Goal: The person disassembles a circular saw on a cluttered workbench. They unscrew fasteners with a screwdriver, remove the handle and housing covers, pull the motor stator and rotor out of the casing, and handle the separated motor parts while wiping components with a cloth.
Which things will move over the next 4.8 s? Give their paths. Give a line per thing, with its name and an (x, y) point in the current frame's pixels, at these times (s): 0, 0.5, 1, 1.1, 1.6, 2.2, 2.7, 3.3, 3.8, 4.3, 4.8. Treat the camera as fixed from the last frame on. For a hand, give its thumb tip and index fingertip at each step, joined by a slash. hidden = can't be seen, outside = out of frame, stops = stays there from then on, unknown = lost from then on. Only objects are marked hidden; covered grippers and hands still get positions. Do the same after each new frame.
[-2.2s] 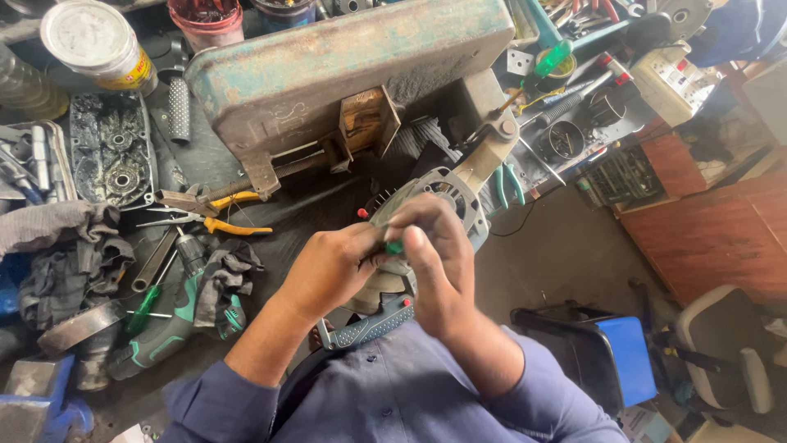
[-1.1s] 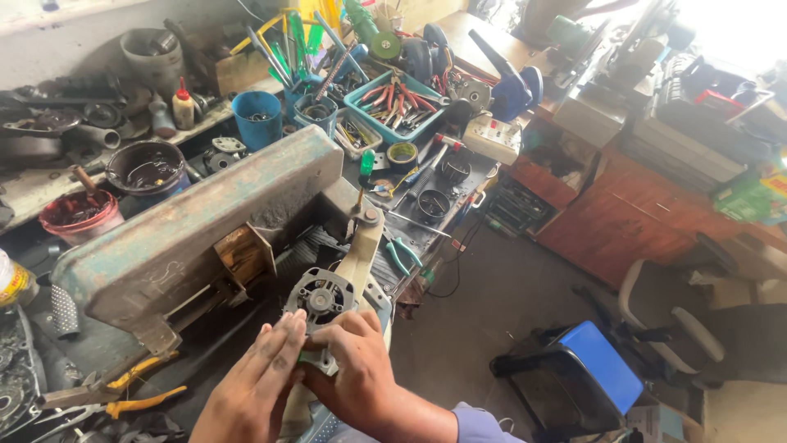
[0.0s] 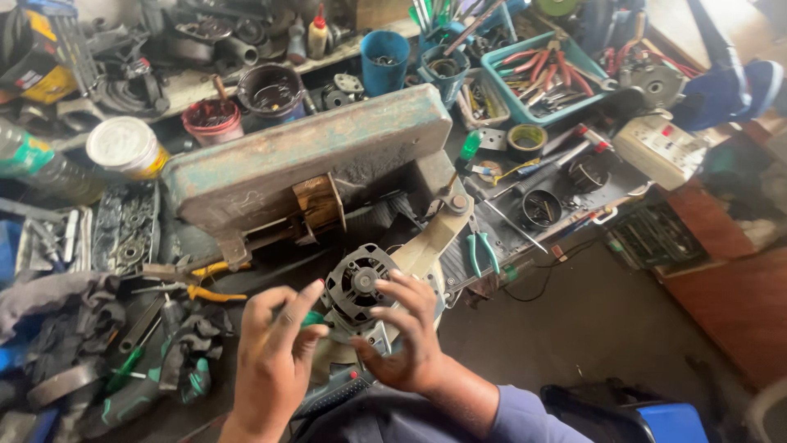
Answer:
green-handled screwdriver: (317, 320) (304, 316) (306, 318) (302, 323) (303, 314) (302, 322) (303, 313) (310, 313) (301, 318) (311, 319) (307, 315)
left hand: (320, 328)/(314, 294) (304, 324)/(282, 280) (319, 307)/(295, 277) (330, 306)/(295, 269) (299, 317)/(286, 283) (307, 316)/(292, 279) (311, 313)/(287, 273) (302, 317)/(290, 279) (322, 310)/(291, 271) (306, 326)/(290, 279) (322, 313)/(302, 272)
right hand: (357, 338)/(380, 310) (401, 334)/(402, 308) (404, 335)/(403, 316) (404, 334)/(403, 316) (404, 335)/(404, 318) (405, 335)/(404, 319) (405, 335)/(403, 318) (406, 335)/(404, 318) (407, 334)/(405, 317) (402, 338)/(401, 320) (408, 333)/(404, 316)

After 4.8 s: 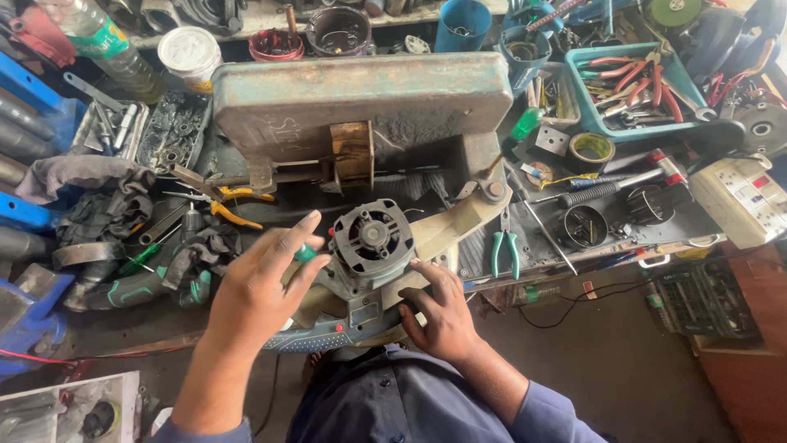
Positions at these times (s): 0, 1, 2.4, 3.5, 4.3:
green-handled screwdriver: (307, 255) (305, 251) hidden (288, 247) (305, 246)
left hand: (323, 258)/(314, 211) (311, 274)/(319, 230) (319, 287)/(340, 237) (317, 260)/(328, 203) (325, 261)/(345, 215)
right hand: (405, 309)/(406, 292) (353, 307)/(371, 307) (367, 283)/(427, 264) stops

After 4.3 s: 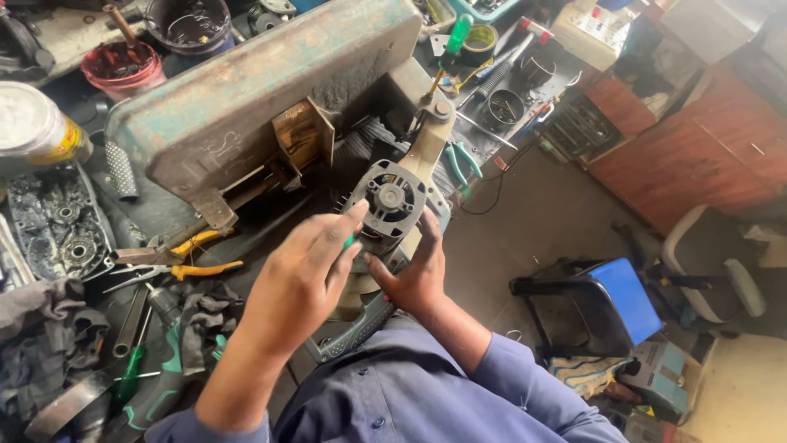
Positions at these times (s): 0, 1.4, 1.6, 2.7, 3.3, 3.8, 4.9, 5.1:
green-handled screwdriver: (349, 242) (337, 253) (333, 249) (258, 262) (247, 281) stops
blue-grey saw handle cover: (384, 308) (384, 308) (384, 308) (397, 286) stops
left hand: (356, 250)/(361, 197) (362, 257)/(361, 196) (349, 256)/(344, 198) (260, 275)/(254, 244) (344, 292)/(331, 269) (344, 293)/(331, 271) (301, 340)/(293, 333) (240, 337)/(232, 326)
right hand: (370, 257)/(421, 207) (374, 257)/(427, 205) (373, 257)/(424, 206) (432, 220)/(444, 192) (424, 214)/(445, 207) (429, 213)/(451, 201) (435, 214)/(446, 187) (438, 207)/(446, 183)

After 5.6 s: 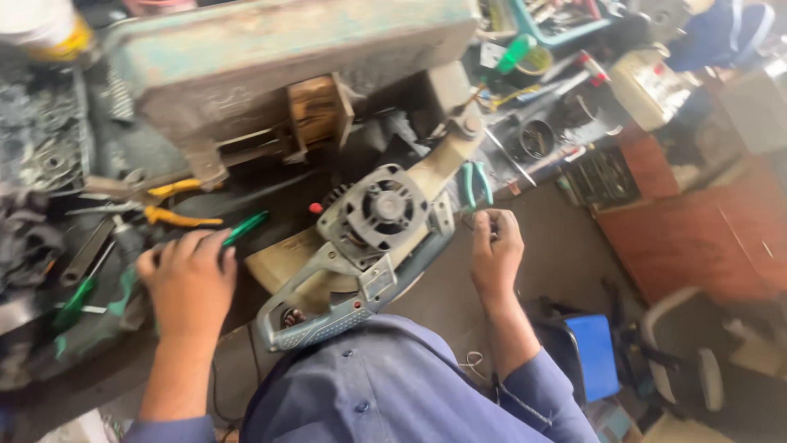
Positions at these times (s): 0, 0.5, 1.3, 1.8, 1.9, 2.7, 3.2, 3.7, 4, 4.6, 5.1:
long screwdriver with grey wrapped handle: (504, 154) (504, 154) (510, 75) (506, 416) outside outside outside outside outside outside outside
blue-grey saw handle cover: (373, 294) (373, 294) (375, 289) (385, 281) (387, 279) (394, 284) (341, 315) (390, 275) (321, 316) (388, 268) (387, 275)
left hand: (230, 251)/(225, 232) (232, 282)/(229, 269) (269, 338)/(257, 309) (305, 341)/(274, 294) (311, 340)/(278, 291) (321, 329)/(293, 284) (317, 334)/(284, 278) (314, 332)/(279, 274) (311, 335)/(272, 275) (310, 333)/(287, 281) (305, 334)/(285, 281)
right hand: (478, 214)/(479, 217) (493, 176)/(502, 166) (503, 86)/(512, 60) (605, 376)/(529, 358) (551, 432)/(460, 407) (446, 442)/(378, 419) outside/(310, 433) outside (340, 410)/(297, 396) outside/(296, 401) outside/(248, 427)

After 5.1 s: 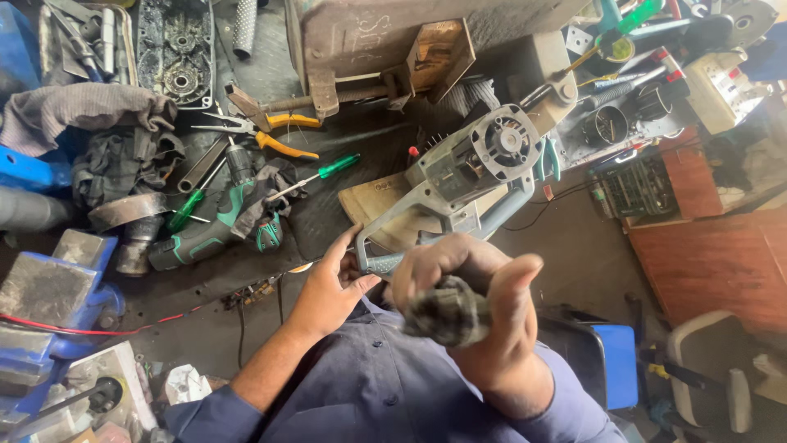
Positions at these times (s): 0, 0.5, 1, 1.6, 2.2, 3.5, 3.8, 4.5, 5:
long screwdriver with grey wrapped handle: (428, 308) (392, 314) (431, 281) (436, 282) (462, 306) (446, 296) (438, 293) (386, 301) (624, 198)
left hand: (376, 276)/(361, 226) (374, 278)/(360, 227) (368, 279)/(359, 228) (370, 278)/(355, 223) (372, 279)/(355, 226) (376, 281)/(383, 260) (372, 280)/(372, 270) (354, 277)/(357, 264) (352, 282)/(359, 265)
right hand: (531, 287)/(408, 291) (443, 324)/(408, 285) (453, 321)/(415, 271) (454, 311)/(405, 260) (417, 336)/(421, 275) (370, 292)/(374, 254) (365, 281)/(384, 259) (369, 303)/(370, 277) (570, 234)/(576, 211)

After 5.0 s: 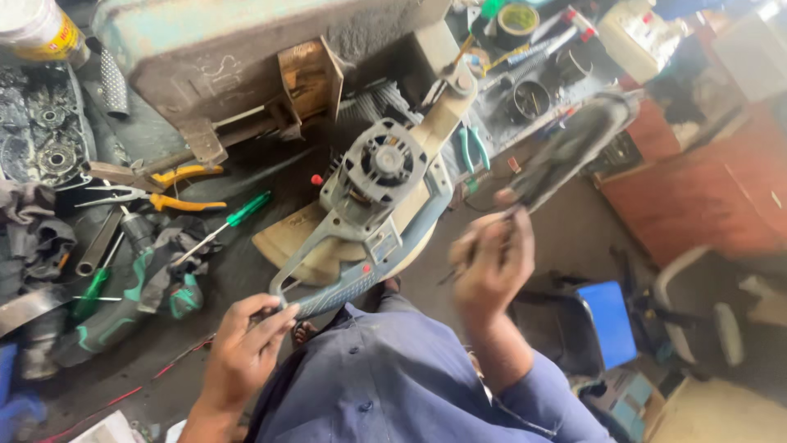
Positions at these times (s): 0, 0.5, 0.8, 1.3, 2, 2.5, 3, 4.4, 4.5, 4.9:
long screwdriver with grey wrapped handle: (531, 188) (484, 83) stops
blue-grey saw handle cover: (379, 257) (379, 257) (379, 257) (379, 257) (364, 268) (375, 261) (382, 262) (391, 290) (396, 282) (496, 267)
left hand: (292, 324)/(292, 306) (269, 324)/(249, 327) (432, 278)/(423, 268) (473, 238)/(467, 227) (287, 285)/(265, 270) (281, 283)/(269, 275) (302, 276)/(286, 260) (339, 274)/(339, 254) (339, 275)/(339, 258) (409, 257)/(419, 256)
right hand: (497, 231)/(500, 204) (490, 135)/(488, 101) (481, 190)/(486, 193) (503, 197)/(507, 191) (491, 141)/(497, 143) (438, 237)/(408, 215) (440, 234)/(416, 218) (460, 214)/(446, 205) (478, 225)/(447, 208) (536, 257)/(463, 229)

